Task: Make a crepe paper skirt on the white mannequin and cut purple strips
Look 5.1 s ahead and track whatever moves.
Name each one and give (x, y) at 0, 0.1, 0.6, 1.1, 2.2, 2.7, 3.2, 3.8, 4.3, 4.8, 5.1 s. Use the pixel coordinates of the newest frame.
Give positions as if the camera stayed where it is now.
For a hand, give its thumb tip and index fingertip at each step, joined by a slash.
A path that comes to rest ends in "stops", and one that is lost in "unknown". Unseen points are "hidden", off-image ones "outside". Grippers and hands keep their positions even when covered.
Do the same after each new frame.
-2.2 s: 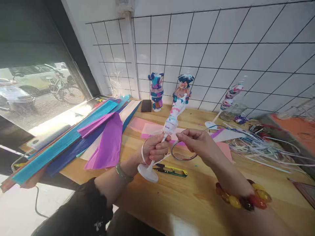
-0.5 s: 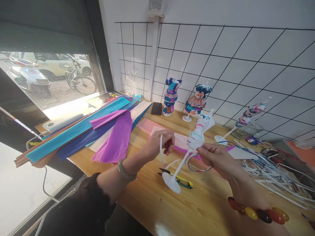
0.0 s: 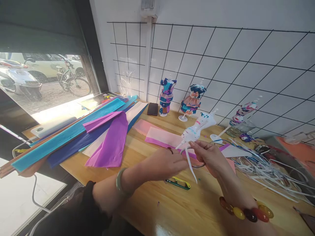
white mini mannequin on stand: (192, 133) (193, 133) (184, 136) (180, 133) (178, 132) (177, 133) (177, 134) (172, 127) (176, 133) (181, 140) (183, 143)
thin roll of double-sided tape: (196, 158) (193, 156) (186, 159) (181, 160) (169, 161) (169, 160) (168, 161) (164, 156) (164, 160) (166, 163) (166, 165)
yellow and black thread snips: (177, 182) (177, 182) (177, 182) (177, 182) (177, 182) (177, 182) (177, 182) (172, 184) (189, 168) (185, 154) (183, 155)
left hand: (182, 166)/(184, 171) (173, 150)/(177, 152) (179, 142)/(182, 140) (176, 142)/(181, 131) (172, 142)/(176, 129) (175, 148)/(174, 132) (175, 150)/(176, 135) (169, 142)/(168, 128) (173, 149)/(173, 134) (177, 155)/(178, 140) (178, 159)/(181, 143)
right hand: (190, 142)/(192, 149) (191, 141)/(193, 149) (180, 146)/(176, 146) (179, 145)/(181, 148) (172, 152)/(170, 159) (168, 156)/(168, 164) (166, 160)/(167, 169) (181, 191)/(177, 186) (187, 165)/(189, 177) (188, 158)/(188, 167) (188, 160)/(187, 169)

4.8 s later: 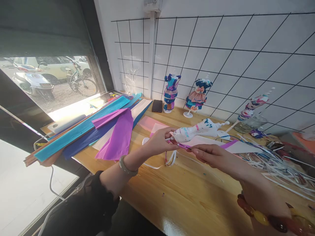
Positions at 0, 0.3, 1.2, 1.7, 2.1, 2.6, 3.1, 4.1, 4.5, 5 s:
white mini mannequin on stand: (185, 134) (188, 137) (183, 131) (175, 124) (173, 121) (178, 126) (165, 111) (153, 108) (151, 104) (162, 109)
thin roll of double-sided tape: (170, 157) (171, 159) (168, 157) (167, 151) (170, 154) (211, 183) (253, 205) hidden hidden hidden
yellow and black thread snips: (190, 148) (188, 149) (187, 147) (185, 167) (183, 165) stops
pale pink crepe paper strip with purple edge: (206, 142) (206, 142) (206, 142) (206, 142) (206, 142) (206, 142) (206, 142) (175, 139) (174, 141) (186, 145)
left hand: (181, 149)/(182, 135) (183, 153)/(185, 137) (180, 149)/(181, 135) (176, 142)/(174, 131) (175, 137)/(173, 126) (180, 140)/(178, 131) (166, 118)/(166, 121) (150, 116)/(153, 120) (150, 115)/(154, 111) (170, 127)/(166, 115)
right hand: (192, 151)/(192, 160) (192, 153)/(192, 162) (194, 153)/(188, 154) (184, 172)/(181, 162) (173, 156)/(172, 163) (212, 193)/(222, 205) (241, 208)/(249, 223) (178, 131)/(176, 134) (184, 133)/(182, 133) (197, 132)/(195, 135)

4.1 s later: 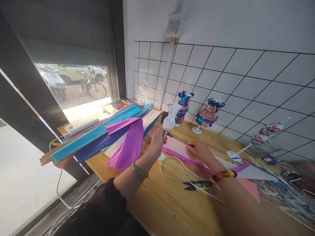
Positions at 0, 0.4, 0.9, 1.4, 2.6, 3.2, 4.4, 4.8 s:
white mini mannequin on stand: (169, 122) (167, 118) (179, 125) (183, 127) (192, 133) (192, 134) (185, 125) (179, 121)
pale pink crepe paper strip with purple edge: (192, 157) (200, 162) (226, 173) (229, 184) (241, 194) (241, 196) (236, 187) (227, 181)
left hand: (165, 130)/(168, 134) (166, 129)/(169, 125) (187, 144)/(181, 131) (190, 148)/(185, 134) (197, 156)/(193, 141) (197, 157)/(194, 141) (189, 146)/(186, 130) (184, 141)/(179, 125)
right hand: (189, 147)/(187, 149) (198, 151)/(195, 150) (215, 153)/(211, 155) (208, 161)/(204, 157) (197, 157)/(194, 163) (198, 158)/(196, 151) (207, 166)/(209, 171) (211, 164)/(217, 169)

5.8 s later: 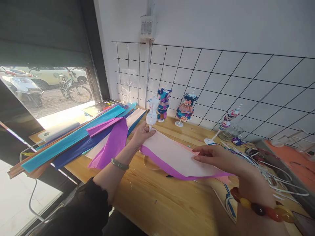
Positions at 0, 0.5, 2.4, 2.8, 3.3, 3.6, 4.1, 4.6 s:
white mini mannequin on stand: (152, 117) (159, 121) (172, 132) (171, 132) (173, 132) stops
pale pink crepe paper strip with purple edge: (180, 159) (179, 165) (180, 173) stops
left hand: (157, 131)/(154, 121) (162, 136)/(161, 125) (168, 138)/(173, 135) (172, 148)/(174, 134) (174, 148)/(175, 134) (174, 148)/(175, 135) (174, 147)/(174, 134) (171, 143)/(171, 136)
right hand: (195, 157)/(190, 154) (179, 152)/(185, 155) (170, 145)/(173, 151) (171, 144)/(171, 148) stops

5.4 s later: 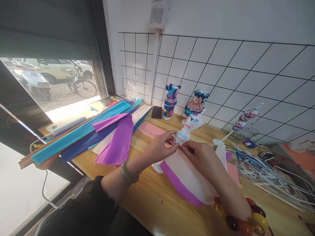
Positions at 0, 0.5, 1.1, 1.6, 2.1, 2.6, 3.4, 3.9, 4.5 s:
white mini mannequin on stand: (184, 134) (181, 131) (180, 130) (181, 131) (181, 131) (181, 131) (181, 131) (173, 128) (166, 125)
pale pink crepe paper strip with purple edge: (188, 176) (186, 173) (186, 172) (186, 171) (186, 171) (186, 170) (186, 170) (181, 164) (190, 159)
left hand: (177, 145)/(180, 133) (173, 144)/(177, 131) (176, 141)/(178, 128) (178, 143)/(179, 128) (180, 144)/(180, 129) (180, 145)/(179, 130) (180, 145)/(177, 131) (175, 136)/(171, 130) (168, 131)/(164, 127)
right hand: (180, 146)/(183, 155) (179, 146)/(180, 153) (182, 146)/(180, 151) (183, 146)/(177, 145) (182, 145)/(181, 144) (183, 144)/(183, 145) (182, 143)/(184, 147) (181, 146)/(183, 139) (164, 156)/(160, 159)

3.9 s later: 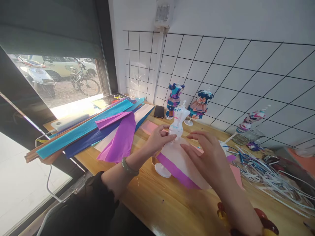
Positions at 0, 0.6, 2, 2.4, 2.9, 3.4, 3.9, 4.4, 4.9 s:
white mini mannequin on stand: (176, 128) (168, 124) (181, 132) (182, 133) (182, 133) (183, 133) stops
pale pink crepe paper strip with purple edge: (183, 165) (193, 159) (185, 170) stops
left hand: (178, 136)/(174, 130) (171, 131)/(166, 127) (179, 140)/(181, 130) (180, 145)/(182, 132) (180, 145)/(182, 132) (182, 147)/(184, 133) stops
right hand: (184, 146)/(186, 139) (166, 155)/(162, 159) (183, 144)/(180, 150) (181, 147)/(177, 147) (182, 147)/(177, 147) (183, 146)/(178, 151) (182, 147)/(181, 156) (183, 147)/(178, 151) (184, 145)/(182, 152)

